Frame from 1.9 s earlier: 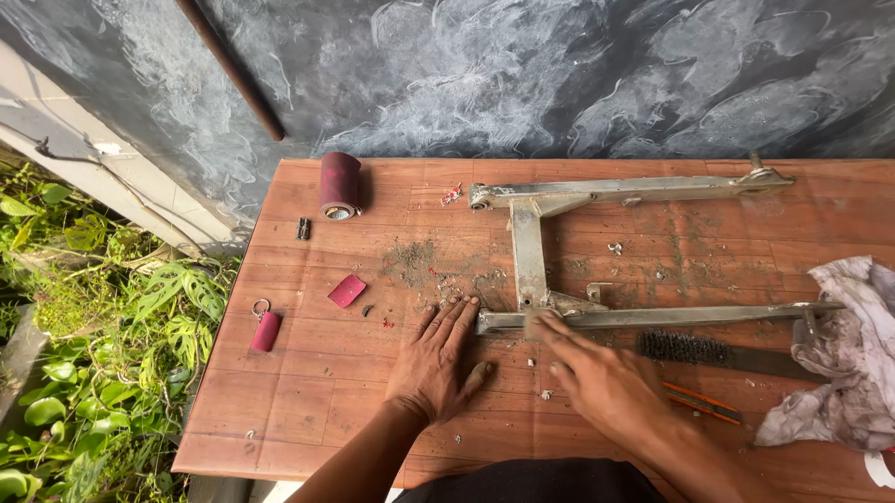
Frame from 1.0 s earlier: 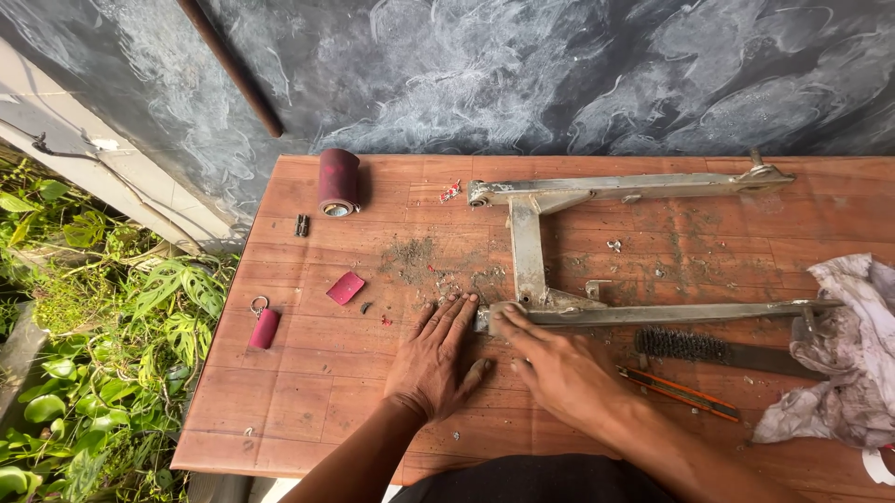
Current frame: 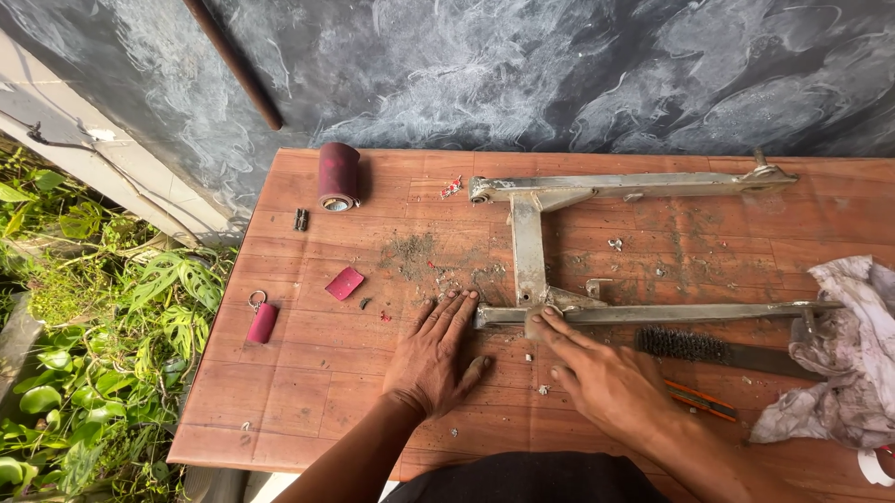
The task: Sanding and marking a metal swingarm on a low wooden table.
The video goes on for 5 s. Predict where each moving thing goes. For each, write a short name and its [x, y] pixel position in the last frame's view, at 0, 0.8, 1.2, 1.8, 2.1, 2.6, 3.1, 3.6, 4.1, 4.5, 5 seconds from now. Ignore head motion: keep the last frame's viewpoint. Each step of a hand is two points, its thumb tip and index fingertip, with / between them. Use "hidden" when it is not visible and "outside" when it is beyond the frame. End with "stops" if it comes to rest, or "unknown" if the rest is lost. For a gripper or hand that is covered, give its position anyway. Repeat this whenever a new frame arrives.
small worn piece of sandpaper: [534, 323] [498, 317] [539, 325] [539, 329] [492, 316] [497, 320] [524, 318] [535, 321] [524, 319] [486, 318] [509, 317]
right hand: [567, 362]/[540, 317] [526, 355]/[501, 313] [566, 366]/[544, 319] [575, 372]/[546, 323] [519, 354]/[493, 314] [528, 356]/[500, 319] [552, 355]/[529, 311] [571, 359]/[541, 314] [563, 356]/[530, 317] [518, 354]/[490, 318] [543, 354]/[508, 313]

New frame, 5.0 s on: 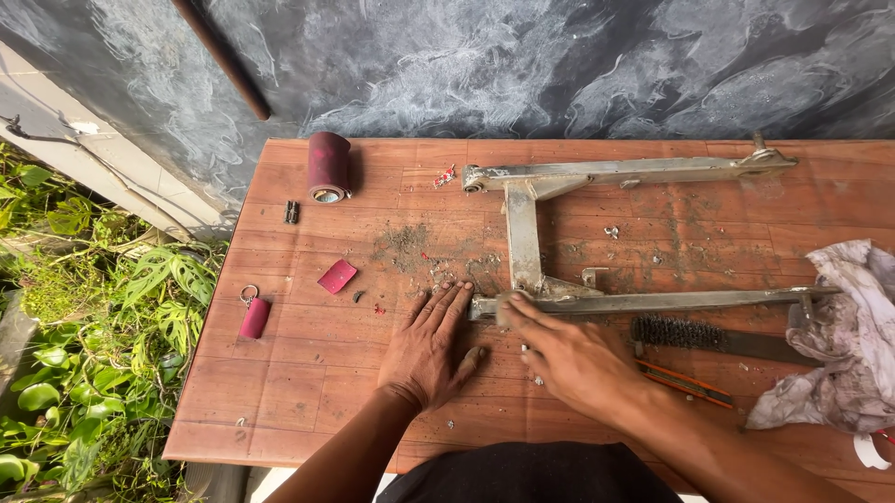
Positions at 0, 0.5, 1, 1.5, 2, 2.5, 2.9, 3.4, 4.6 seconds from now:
small worn piece of sandpaper: [505, 310] [523, 312] [551, 325] [621, 311] [623, 309] [587, 299] [697, 300] [697, 303] [716, 299]
left hand: [488, 346]/[465, 283] [488, 346]/[468, 282] [485, 353]/[475, 280] [487, 352]/[473, 282] [489, 345]/[468, 281] [490, 343]/[469, 279] [490, 344]/[470, 280] [489, 344]/[468, 280] [537, 338]/[548, 270]
right hand: [539, 347]/[504, 306] [548, 352]/[522, 304] [578, 364]/[553, 317] [636, 329]/[617, 307] [644, 326]/[624, 307] [606, 322]/[589, 302] [705, 326]/[699, 297] [710, 342]/[705, 303] [725, 343]/[712, 304]

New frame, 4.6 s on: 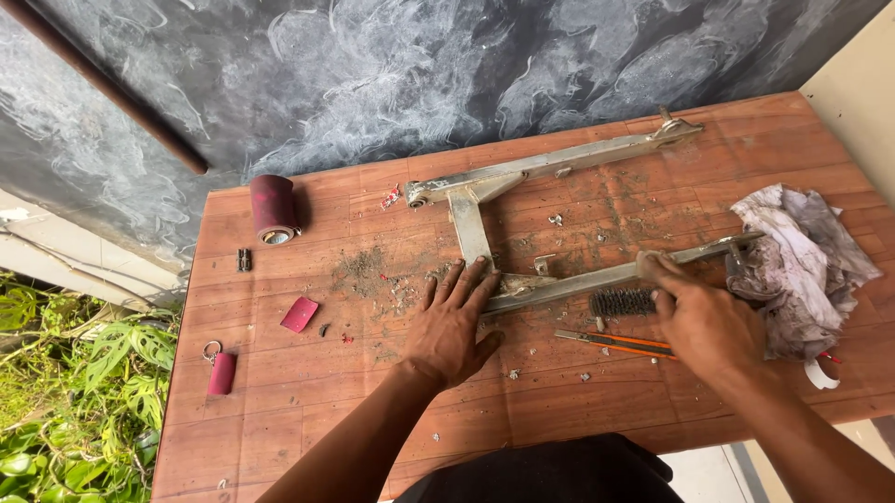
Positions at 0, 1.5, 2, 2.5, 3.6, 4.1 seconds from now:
small worn piece of sandpaper: [649, 265] [480, 265] [458, 247] [469, 280] [456, 218] [457, 242]
left hand: [499, 338]/[497, 272] [482, 331]/[460, 271] [464, 354]/[432, 294] [456, 374]/[428, 305] [457, 362]/[424, 303] [457, 359]/[423, 301]
right hand: [665, 304]/[647, 271] [496, 269]/[478, 264] [467, 281]/[462, 243] [470, 322]/[473, 279] [456, 259]/[456, 218] [455, 289]/[454, 238]

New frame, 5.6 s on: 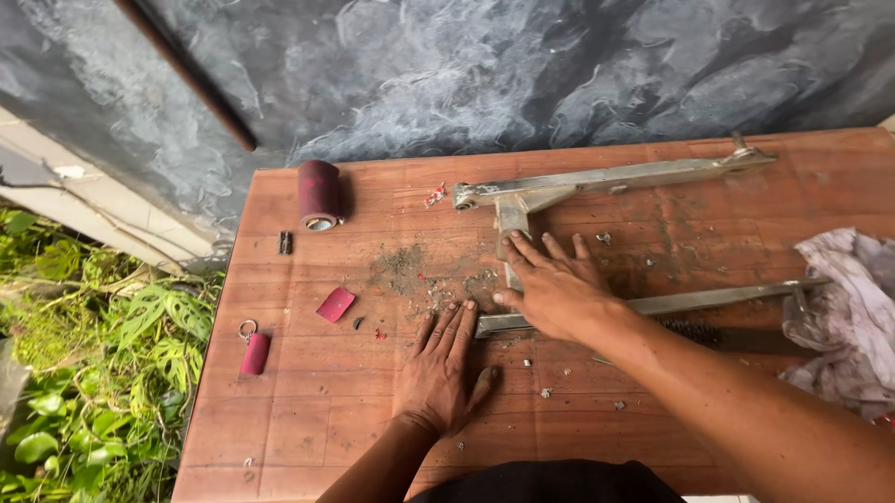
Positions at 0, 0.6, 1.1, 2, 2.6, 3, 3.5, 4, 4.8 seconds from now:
small worn piece of sandpaper: [506, 246] [522, 274] [522, 285] [514, 252] [513, 246] [508, 254] [511, 236] [506, 240] [510, 208]
right hand: [498, 291]/[504, 243] [499, 322]/[513, 273] [505, 336]/[515, 285] [504, 304]/[510, 255] [505, 299]/[507, 247] [510, 299]/[504, 248] [514, 283]/[510, 239] [505, 289]/[500, 243] [514, 246]/[505, 203]

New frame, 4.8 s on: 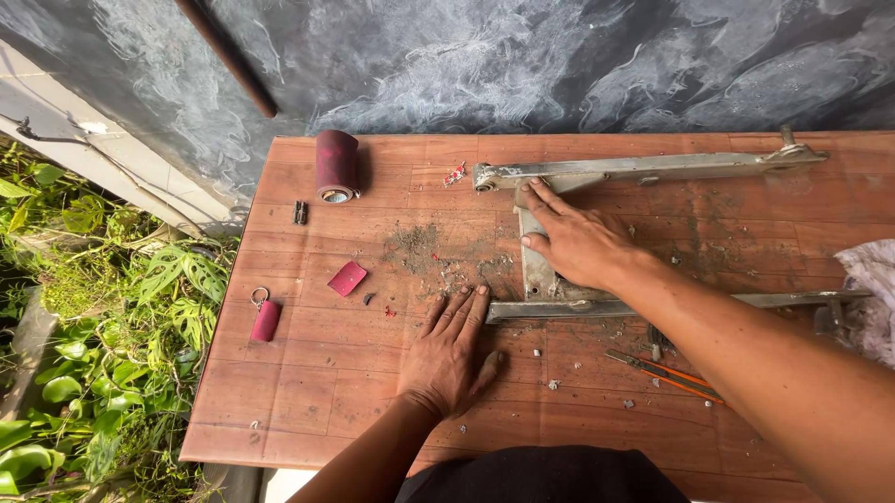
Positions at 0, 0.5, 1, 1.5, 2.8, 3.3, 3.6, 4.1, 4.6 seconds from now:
small worn piece of sandpaper: [529, 193] [537, 274] [535, 281] [537, 260] [534, 280] [531, 236] [531, 261] [530, 261] [526, 216]
right hand: [529, 233]/[523, 187] [540, 323]/[538, 279] [526, 339]/[537, 287] [521, 311]/[534, 267] [520, 340]/[531, 285] [512, 291]/[522, 235] [518, 315]/[526, 260] [510, 324]/[528, 259] [507, 266]/[520, 213]

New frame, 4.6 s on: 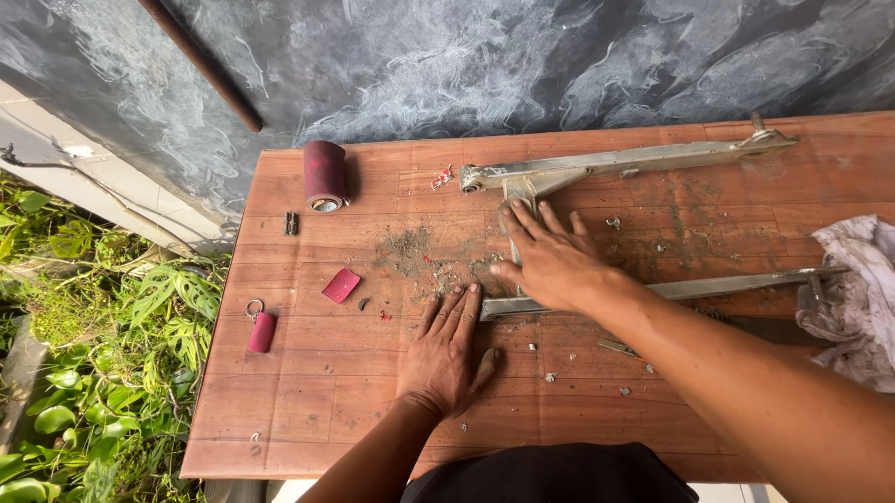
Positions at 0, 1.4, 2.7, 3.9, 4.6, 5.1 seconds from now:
small worn piece of sandpaper: [510, 214] [517, 207] [525, 246] [527, 230] [529, 249] [524, 204]
right hand: [496, 263]/[505, 211] [499, 260]/[513, 206] [504, 298]/[518, 242] [496, 279]/[522, 235] [497, 305]/[522, 258] [504, 258]/[521, 204]

